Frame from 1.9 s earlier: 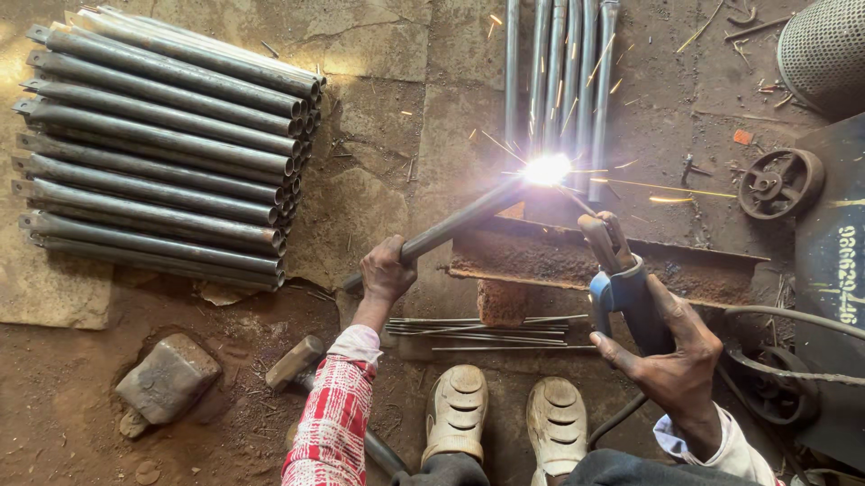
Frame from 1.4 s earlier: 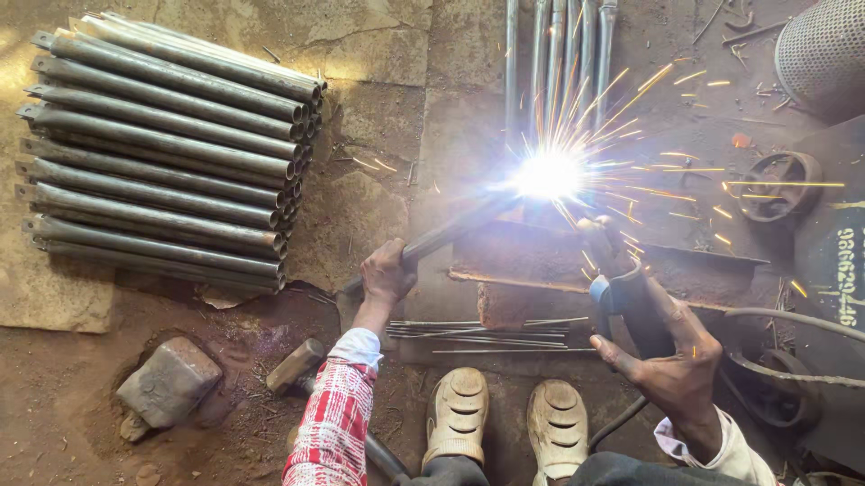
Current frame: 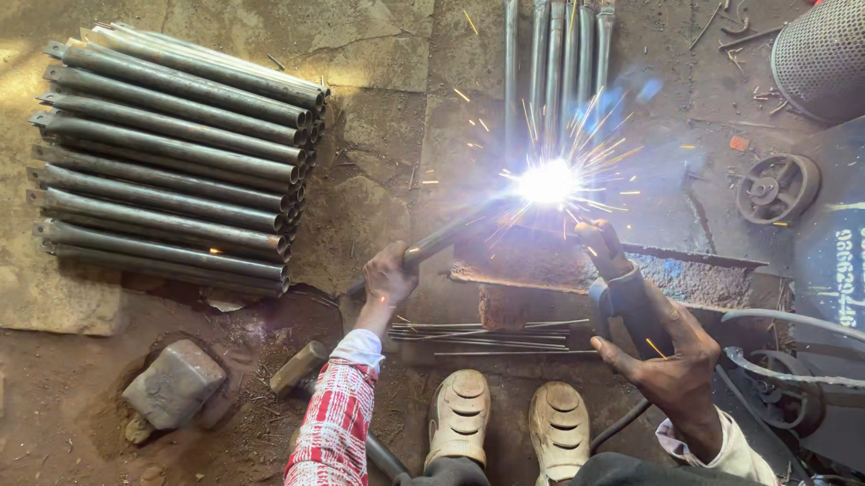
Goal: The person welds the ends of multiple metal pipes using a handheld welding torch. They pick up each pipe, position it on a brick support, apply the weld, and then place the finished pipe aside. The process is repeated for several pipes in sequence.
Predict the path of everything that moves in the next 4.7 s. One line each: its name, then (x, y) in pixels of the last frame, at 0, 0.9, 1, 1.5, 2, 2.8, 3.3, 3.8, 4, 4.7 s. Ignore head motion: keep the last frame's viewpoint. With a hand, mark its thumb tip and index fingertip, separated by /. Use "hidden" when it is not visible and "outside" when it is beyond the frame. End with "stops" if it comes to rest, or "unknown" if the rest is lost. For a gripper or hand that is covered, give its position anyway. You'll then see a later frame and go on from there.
blue welding electrode holder: (630, 294) (631, 295) (625, 293) (614, 283) stops
right hand: (599, 340)/(647, 276) (602, 342)/(655, 280) (597, 341)/(649, 279) (584, 333)/(634, 269) (584, 329)/(631, 266) (585, 334)/(631, 269) stops

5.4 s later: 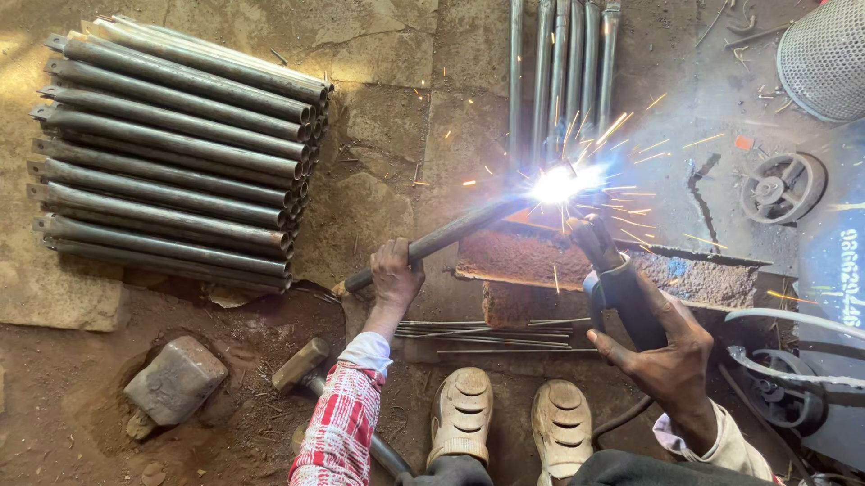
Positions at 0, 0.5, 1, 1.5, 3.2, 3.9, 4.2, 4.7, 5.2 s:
blue welding electrode holder: (619, 285) (663, 287) (698, 314) (730, 343) (688, 309) (668, 328) (635, 304) (617, 291) (614, 288)
steel pipe with flattened end: (456, 229) (466, 221) (473, 99) (505, 78) (501, 89) stops
steel pipe with flattened end: (168, 142) (168, 142) (168, 142) (168, 142) (147, 177) (459, 222) (462, 232) (470, 231) (470, 231)
left hand: (415, 255)/(407, 248) (418, 268)/(403, 266) (456, 167)/(442, 154) (495, 139)/(475, 123) (232, 204)/(219, 208) (396, 259)/(386, 259) (396, 255)/(390, 260) stops
right hand: (594, 334)/(634, 268) (629, 332)/(692, 271) (662, 354)/(729, 301) (695, 384)/(753, 333) (638, 340)/(678, 293) (628, 373)/(697, 311) (600, 358)/(660, 293) (587, 345)/(642, 279) (584, 341)/(639, 275)

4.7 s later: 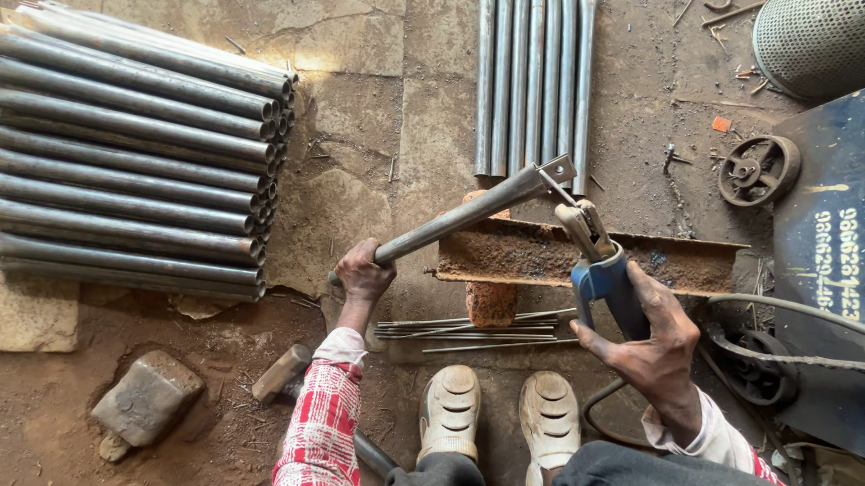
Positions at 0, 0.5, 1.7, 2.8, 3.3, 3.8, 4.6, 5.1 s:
left hand: (382, 248)/(379, 252) (384, 245)/(379, 253) (387, 248)/(381, 252) (388, 249)/(383, 252) (390, 250)/(383, 250) (390, 250)/(384, 250) (393, 249)/(385, 249) (392, 265)/(380, 248)

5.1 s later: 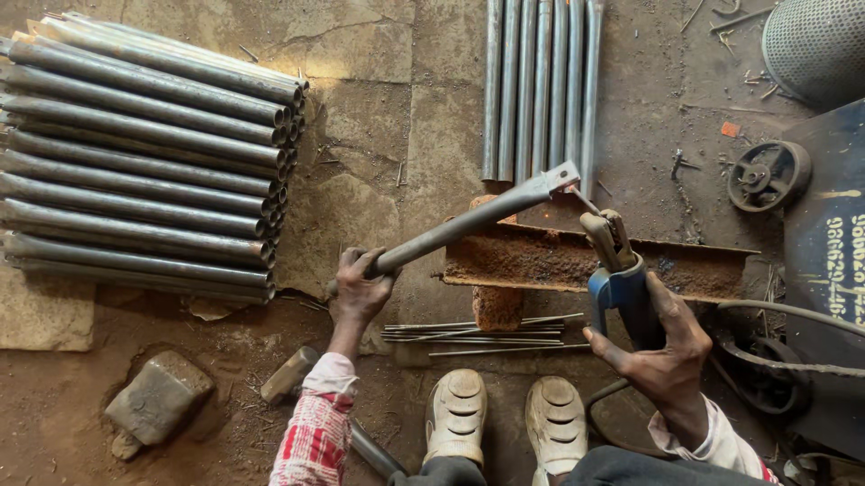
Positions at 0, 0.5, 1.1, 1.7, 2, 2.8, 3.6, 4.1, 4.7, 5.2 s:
blue welding electrode holder: (626, 283) (601, 270) (601, 274) (597, 268) (598, 272) (598, 272) (599, 274) (600, 275) (601, 277) (635, 281)
right hand: (592, 334)/(649, 271) (572, 323)/(625, 259) (571, 316)/(617, 248) (569, 318)/(620, 253) (569, 318)/(618, 252) (572, 325)/(622, 261) (573, 325)/(622, 261) (574, 327)/(622, 264) (574, 327)/(619, 265) (589, 328)/(655, 269)

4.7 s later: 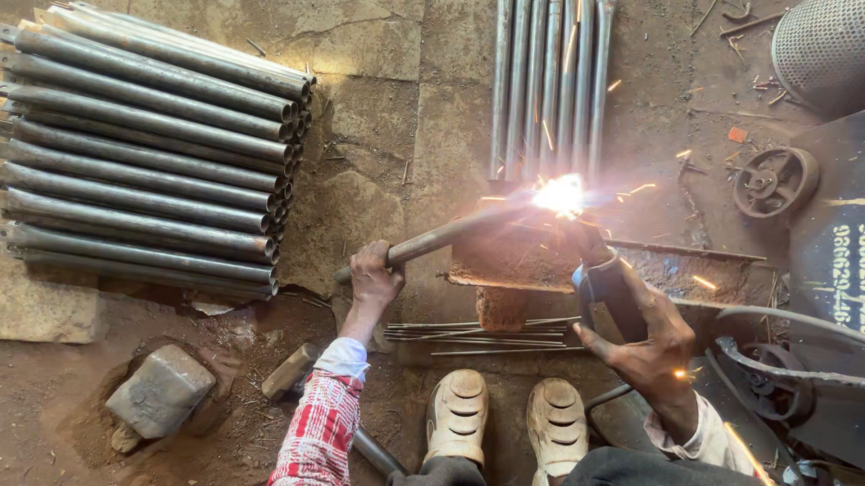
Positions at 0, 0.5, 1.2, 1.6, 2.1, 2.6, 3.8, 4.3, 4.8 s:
blue welding electrode holder: (608, 279) (642, 283) (662, 287) (702, 314) (707, 315) (699, 328) (718, 390) hidden hidden
steel pipe with flattened end: (462, 227) (464, 224) (442, 150) (466, 72) (487, 77) stops
steel pipe with flattened end: (146, 120) (146, 120) (146, 120) (146, 120) (146, 120) (146, 120) (146, 120) (144, 135) (161, 173)
left hand: (398, 256)/(389, 256) (400, 256)/(391, 254) (421, 232)/(409, 208) (465, 128)/(450, 114) (461, 125)/(456, 108) (379, 217)/(372, 199) (278, 169)/(261, 174) (242, 130)/(233, 145) (297, 282)/(278, 285)
right hand: (580, 329)/(626, 267) (595, 331)/(663, 272) (621, 336)/(690, 279) (657, 355)/(734, 306) (734, 337)/(701, 292) (763, 342)/(689, 299) (663, 380)/(702, 316) unknown

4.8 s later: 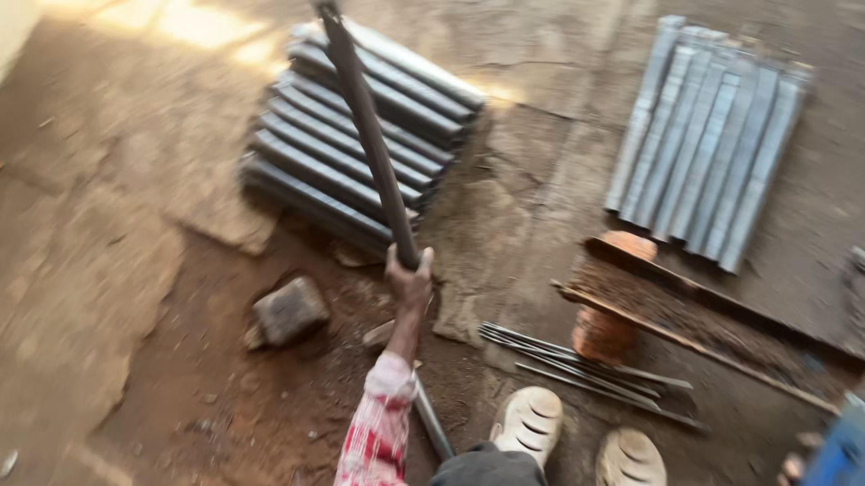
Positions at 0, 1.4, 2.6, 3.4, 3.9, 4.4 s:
steel pipe with flattened end: (369, 135) (587, 259) stops
left hand: (432, 243)/(416, 242) (527, 268)/(515, 263) stops

